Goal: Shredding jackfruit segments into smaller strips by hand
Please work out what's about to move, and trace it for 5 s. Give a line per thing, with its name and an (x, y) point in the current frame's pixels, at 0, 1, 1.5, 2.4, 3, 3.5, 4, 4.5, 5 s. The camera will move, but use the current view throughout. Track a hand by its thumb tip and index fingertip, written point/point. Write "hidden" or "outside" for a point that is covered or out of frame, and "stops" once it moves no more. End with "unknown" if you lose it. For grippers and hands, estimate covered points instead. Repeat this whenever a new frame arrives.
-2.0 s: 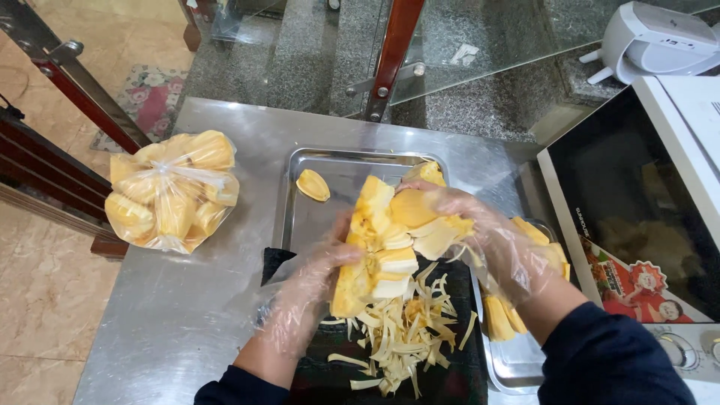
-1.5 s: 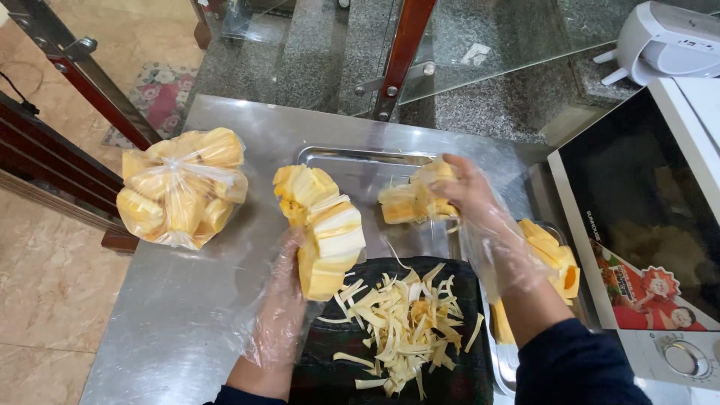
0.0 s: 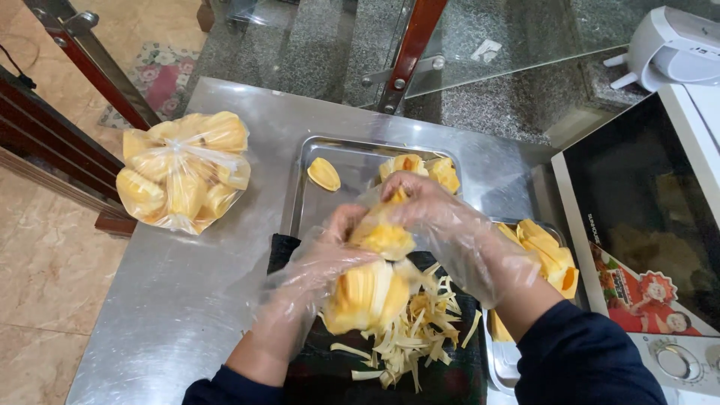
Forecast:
jackfruit segment with pale fibres: (369, 281) (367, 247) (367, 247) (367, 247) (351, 237) (377, 226) (380, 224) (376, 257) (399, 272)
orange-yellow jackfruit chunk: (385, 231) (434, 285) (449, 305) (444, 297) stops
left hand: (375, 262)/(363, 212) (298, 245)/(288, 211) (313, 246)/(299, 218) (298, 244)/(288, 220) (297, 247)/(285, 223) (348, 240)/(337, 215) (371, 234)/(355, 212) (362, 273)/(351, 225) (401, 300)/(377, 241)
right hand: (385, 229)/(382, 200) (445, 271)/(443, 248) (449, 314)/(428, 263) (370, 334)/(341, 299) (357, 262)/(352, 224) (384, 237)/(378, 203) (378, 265)/(375, 209) (443, 330)/(472, 217) (404, 338)/(437, 247)

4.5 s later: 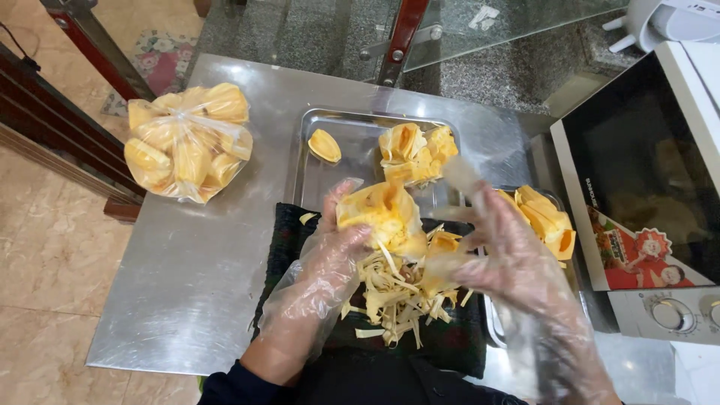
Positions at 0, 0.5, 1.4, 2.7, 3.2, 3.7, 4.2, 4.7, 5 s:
jackfruit segment with pale fibres: (379, 216) (402, 226) (352, 216) (408, 240) (412, 258) (411, 260) (419, 259) (410, 279) (343, 250)
striped yellow jackfruit pod: hidden hidden hidden hidden hidden hidden (447, 262) (449, 227) (468, 210)
left hand: (366, 231)/(354, 187) (404, 251)/(380, 200) (315, 215)/(351, 198) (418, 278)/(382, 204) (408, 258)/(389, 202) (406, 277)/(395, 207) (415, 288)/(407, 207) (397, 288)/(403, 205) (329, 253)/(361, 176)
right hand: (445, 276)/(472, 169) (407, 286)/(438, 205) (407, 323)/(401, 246) (421, 249)/(427, 194) (415, 305)/(404, 232) (423, 303)/(423, 241) (444, 297)/(435, 235) (492, 205)/(454, 212) (482, 205)/(468, 185)

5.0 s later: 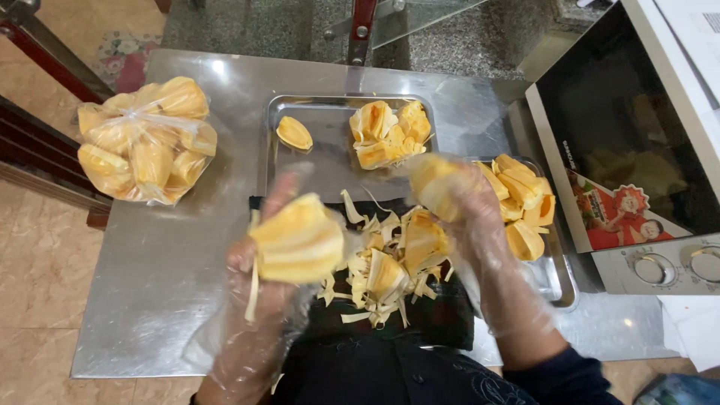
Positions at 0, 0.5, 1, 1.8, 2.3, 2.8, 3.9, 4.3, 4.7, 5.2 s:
jackfruit segment with pale fibres: (298, 240) (322, 208) (341, 210) (277, 197) (283, 202) (320, 205) (355, 255) (354, 255) (341, 251) (345, 243)
striped yellow jackfruit pod: (436, 186) (391, 242) hidden hidden (396, 258) stops
left hand: (279, 244)/(315, 160) (289, 206)/(291, 171) (320, 242)/(349, 192) (228, 191)/(311, 179) (244, 194)/(278, 181) (286, 196)/(325, 193) (330, 241)/(361, 233) (328, 245)/(354, 237) (312, 248)/(334, 239) (321, 237)/(322, 218)
right hand: (445, 178)/(433, 159) (387, 272)/(381, 217) (372, 260)/(385, 186) (387, 268)/(385, 234) (340, 297)/(321, 244) (374, 244)/(370, 207) (391, 263)/(375, 254) (387, 242)/(384, 240) (358, 251)/(353, 248) (390, 201)/(382, 205)

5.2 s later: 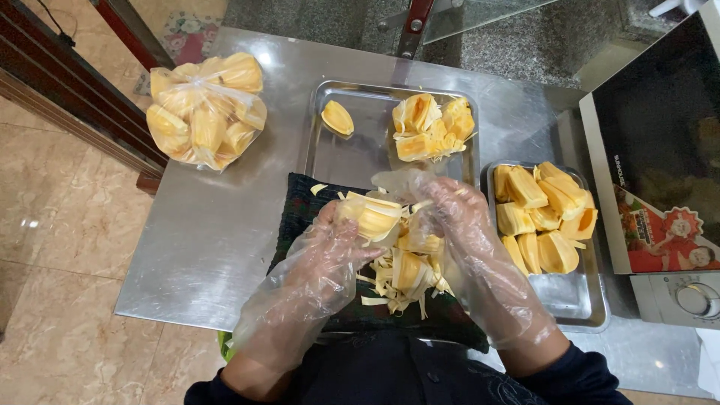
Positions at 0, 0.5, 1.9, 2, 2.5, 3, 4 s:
jackfruit segment with pale fibres: (375, 218) (373, 236) (358, 222) (352, 221) (348, 224) (352, 237) (300, 235)
left hand: (351, 211)/(354, 195) (388, 257)/(366, 214) (339, 230)/(334, 213) (331, 225)/(333, 210) (325, 225)/(333, 208) (352, 241)/(336, 210) (286, 234)/(275, 195)
right hand: (425, 180)/(416, 184) (411, 215)/(406, 211) (435, 217)/(433, 213) (440, 220)/(436, 213) (400, 243)/(378, 220) (388, 248)/(377, 250) (434, 221)/(425, 219)

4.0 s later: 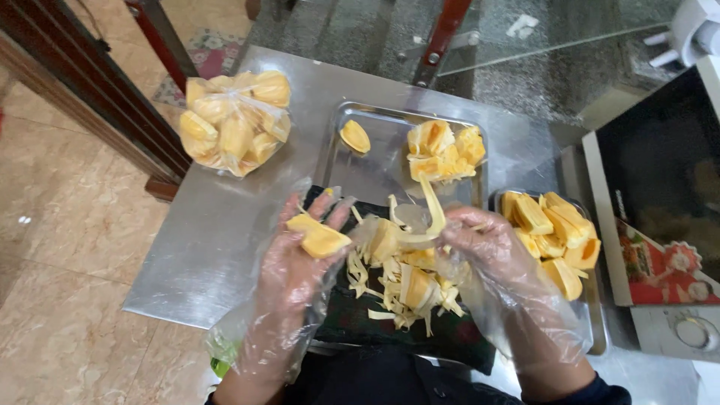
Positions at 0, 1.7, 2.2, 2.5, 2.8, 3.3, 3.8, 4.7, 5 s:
jackfruit segment with pale fibres: (318, 236) (326, 245) (332, 244) (331, 245) (331, 246) (329, 224) (332, 228) (364, 245) (370, 245)
left hand: (305, 234)/(298, 198) (315, 241)/(320, 209) (321, 238)/(326, 208) (321, 238)/(327, 208) (320, 241)/(326, 213) (313, 219)/(322, 186) (320, 230)/(315, 177) (376, 264)/(342, 185) (389, 268)/(356, 190)
right hand: (446, 232)/(436, 231) (614, 304)/(573, 279) (595, 275)/(586, 265) (602, 276)/(592, 256) (606, 275)/(600, 255) (435, 242)/(421, 211) (377, 258)/(374, 244) (431, 248)/(426, 235) (396, 259)/(396, 236)

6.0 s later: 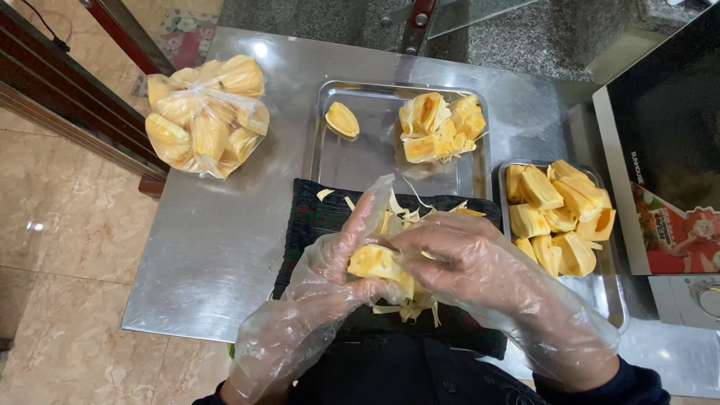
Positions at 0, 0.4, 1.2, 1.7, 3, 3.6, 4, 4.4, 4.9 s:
left hand: (392, 288)/(366, 196) (390, 292)/(375, 199) (389, 275)/(355, 184) (380, 279)/(365, 187) (389, 291)/(378, 195) (400, 289)/(383, 196) (396, 290)/(387, 200) (395, 291)/(386, 200) (387, 293)/(384, 196)
right hand: (406, 261)/(389, 247) (402, 268)/(393, 259) (417, 248)/(421, 253) (400, 265)/(389, 240) (405, 258)/(394, 251) (404, 265)/(392, 259) (399, 270)/(396, 258) (407, 262)/(394, 258) (416, 257)/(400, 250)

